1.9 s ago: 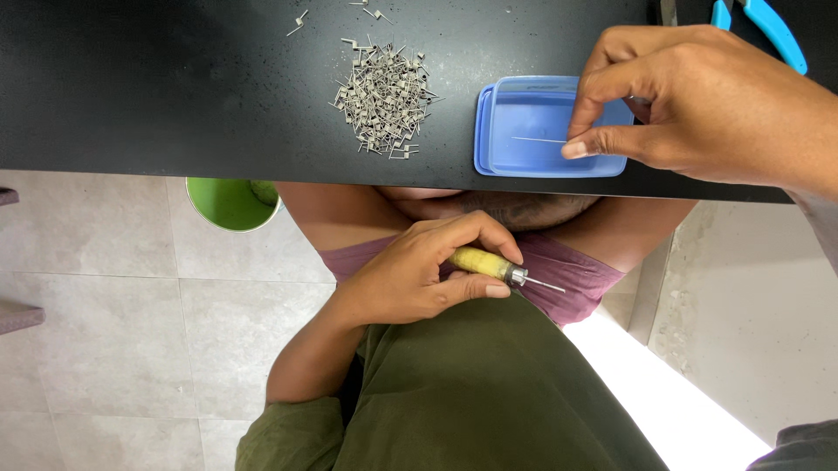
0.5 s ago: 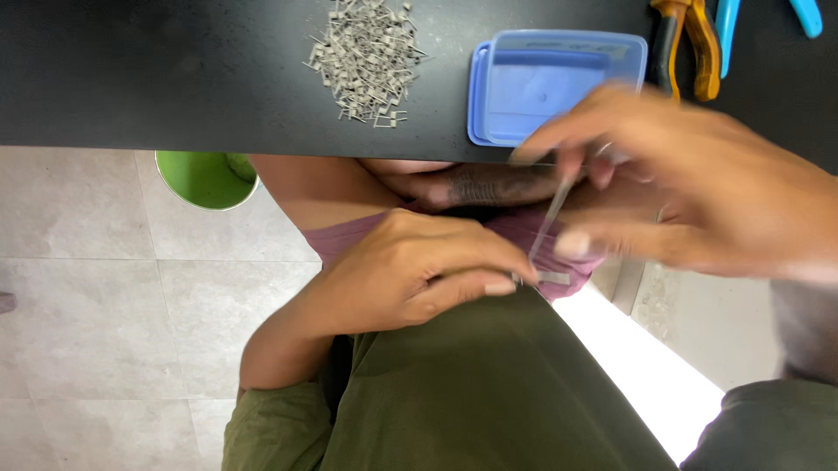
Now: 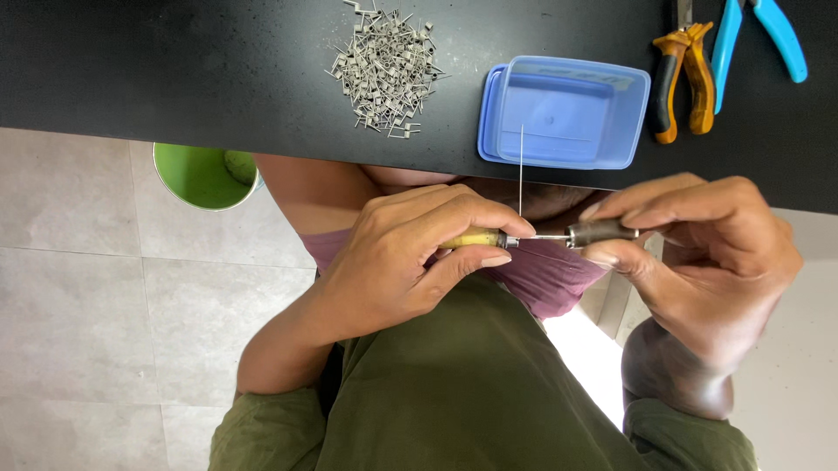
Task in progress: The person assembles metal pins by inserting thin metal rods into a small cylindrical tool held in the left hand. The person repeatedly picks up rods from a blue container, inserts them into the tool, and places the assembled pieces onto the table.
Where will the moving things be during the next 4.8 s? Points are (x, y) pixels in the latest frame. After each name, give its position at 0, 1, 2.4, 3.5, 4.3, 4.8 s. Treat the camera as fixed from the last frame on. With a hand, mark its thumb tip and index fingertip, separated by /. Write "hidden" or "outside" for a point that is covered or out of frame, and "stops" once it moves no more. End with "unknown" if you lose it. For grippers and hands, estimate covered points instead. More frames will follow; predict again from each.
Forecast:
yellow-handled mandrel tool: (486, 238) (512, 221) (503, 209) (305, 115) (389, 181) (477, 241)
dark cylindrical winding tool: (602, 232) (584, 226) (587, 218) hidden hidden (655, 139)
thin metal wire: (521, 173) (546, 194) hidden hidden hidden hidden
left hand: (506, 247)/(523, 233) (525, 223)/(533, 200) (517, 202)/(564, 205) (356, 71)/(300, 88) (419, 162)/(381, 160) (484, 251)/(500, 242)
right hand: (588, 258)/(644, 220) (594, 248)/(612, 223) (624, 226)/(604, 228) (588, 181)/(588, 122) (572, 176)/(603, 176) (595, 208)/(585, 202)

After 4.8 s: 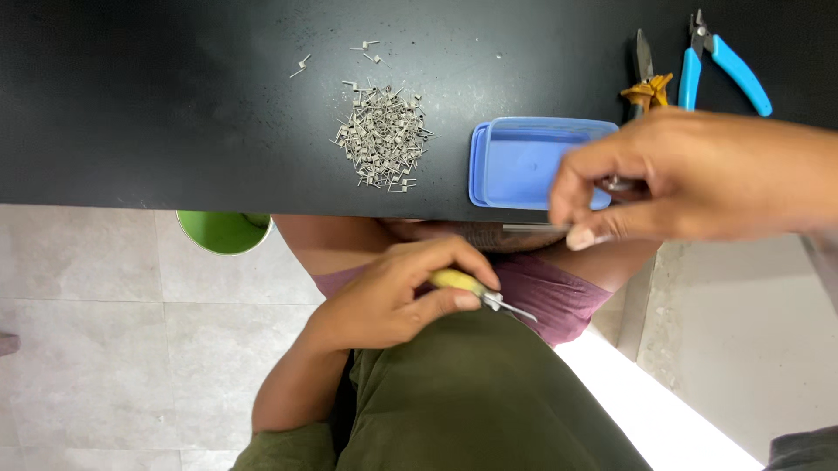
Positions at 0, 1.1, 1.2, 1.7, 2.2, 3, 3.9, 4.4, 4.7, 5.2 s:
yellow-handled mandrel tool: (469, 285) (501, 331) (488, 309) (481, 280) (514, 290) (516, 286) (526, 280) (517, 275) (474, 263) (361, 190)
dark cylindrical winding tool: (623, 184) (593, 214) (591, 216) (586, 270) (580, 281) (580, 278) (586, 274) (581, 269) (576, 269) (623, 268)
thin metal wire: (540, 228) (553, 287) (527, 260) (507, 222) (549, 326) (552, 249) (557, 271) (552, 272) (532, 270) hidden
left hand: (476, 295)/(490, 285) (514, 344)/(535, 338) (506, 322)/(525, 308) (497, 288)/(512, 273) (539, 294)/(538, 273) (521, 279)/(537, 268) (527, 277)/(545, 268) (526, 274)/(537, 264) (511, 263)/(475, 245) (334, 175)/(341, 182)
right hand: (577, 248)/(568, 241) (545, 310)/(532, 314) (563, 282)/(539, 202) (581, 293)/(625, 263) (598, 302)/(597, 271) (591, 300)/(597, 264) (604, 295)/(602, 267) (576, 290)/(584, 262) (565, 290)/(569, 255) (592, 273)/(588, 243)

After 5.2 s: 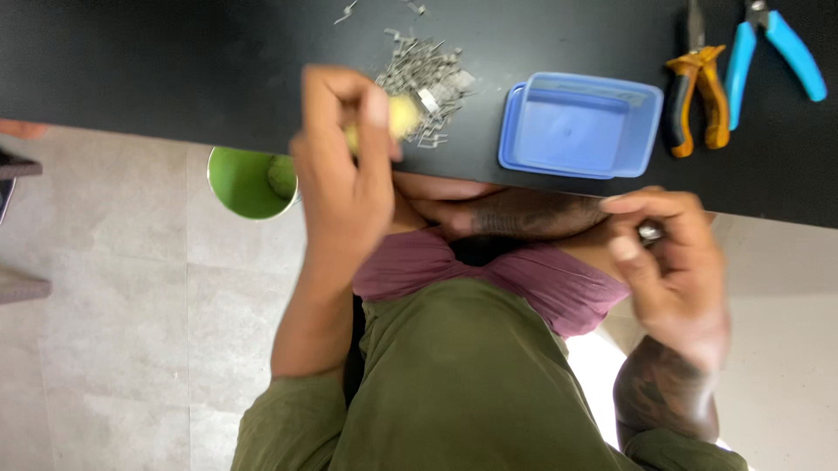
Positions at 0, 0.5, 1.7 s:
yellow-handled mandrel tool: (397, 116) (660, 219) (581, 281)
dark cylindrical winding tool: (649, 233) hidden (645, 307)
translucent blue plastic container: (585, 124) (585, 124) (394, 285)
left hand: (374, 94)/(377, 109) (573, 213)/(564, 54) (393, 310)/(422, 234)
right hand: (616, 236)/(615, 207) (701, 233)/(685, 205) (616, 289)/(608, 276)

